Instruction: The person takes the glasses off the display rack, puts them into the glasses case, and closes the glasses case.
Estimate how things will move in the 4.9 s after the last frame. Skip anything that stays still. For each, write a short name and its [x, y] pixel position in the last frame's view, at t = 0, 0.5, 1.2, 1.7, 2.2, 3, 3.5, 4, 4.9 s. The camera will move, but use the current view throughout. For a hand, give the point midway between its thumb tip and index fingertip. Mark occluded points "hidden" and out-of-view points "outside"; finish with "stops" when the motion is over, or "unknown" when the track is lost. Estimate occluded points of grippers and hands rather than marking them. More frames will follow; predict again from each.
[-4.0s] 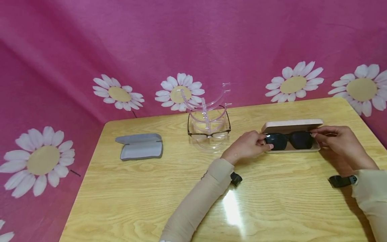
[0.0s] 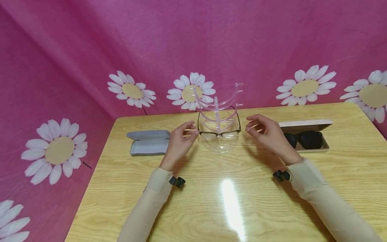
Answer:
black-framed clear eyeglasses: [220, 134] [220, 134] [219, 134] [220, 135] [220, 135] [220, 138] [222, 143] [224, 147] [224, 153]
left hand: [199, 126] [201, 127] [202, 129] [203, 129] [203, 129] [203, 130] [205, 134] [206, 138] [206, 142]
right hand: [245, 124] [240, 126] [239, 127] [240, 127] [241, 128] [241, 131] [242, 134] [242, 137] [242, 142]

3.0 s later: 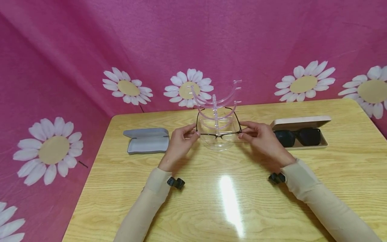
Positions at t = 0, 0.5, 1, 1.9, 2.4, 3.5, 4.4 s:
black-framed clear eyeglasses: [218, 136] [221, 141] [222, 145] [222, 151] [220, 154] [219, 157] [218, 157]
left hand: [201, 128] [203, 132] [204, 135] [204, 140] [202, 141] [199, 144] [198, 144]
right hand: [240, 128] [240, 132] [241, 135] [241, 140] [239, 141] [239, 145] [238, 148]

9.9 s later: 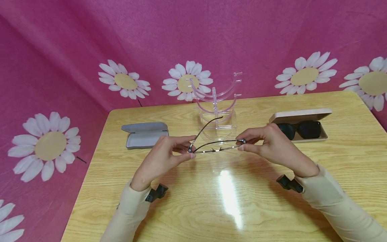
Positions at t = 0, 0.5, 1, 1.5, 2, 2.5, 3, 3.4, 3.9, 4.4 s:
black-framed clear eyeglasses: [217, 149] [218, 148] [217, 147] [215, 147] [213, 147] [206, 146] [194, 145] [185, 144] [174, 143] [161, 139]
left hand: [199, 146] [200, 147] [199, 148] [197, 147] [194, 145] [188, 142] [177, 140] [170, 138] [160, 138] [150, 135]
right hand: [238, 144] [239, 143] [239, 140] [237, 141] [235, 143] [229, 143] [217, 142] [209, 142] [197, 139] [185, 137]

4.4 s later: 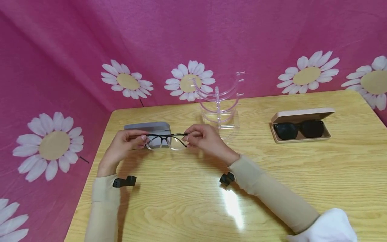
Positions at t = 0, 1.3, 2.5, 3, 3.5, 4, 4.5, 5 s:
black-framed clear eyeglasses: [164, 139] [149, 136] [148, 134] [149, 135] [151, 135] [151, 136] stops
left hand: [152, 135] [138, 132] [137, 133] [138, 134] stops
right hand: [188, 136] [171, 131] [169, 127] [169, 127] [171, 126] [172, 128] stops

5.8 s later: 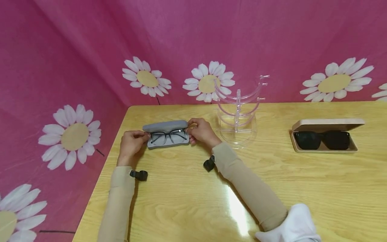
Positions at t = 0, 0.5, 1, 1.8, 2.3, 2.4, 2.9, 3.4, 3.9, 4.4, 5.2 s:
left hand: [154, 134] [150, 132] [150, 128] [149, 125] [150, 127] [150, 128] [151, 134] [152, 136] [151, 133] [149, 132] [159, 124]
right hand: [189, 128] [189, 130] [190, 127] [188, 126] [187, 128] [187, 129] [187, 131] [187, 134] [188, 134] [194, 136] [227, 146]

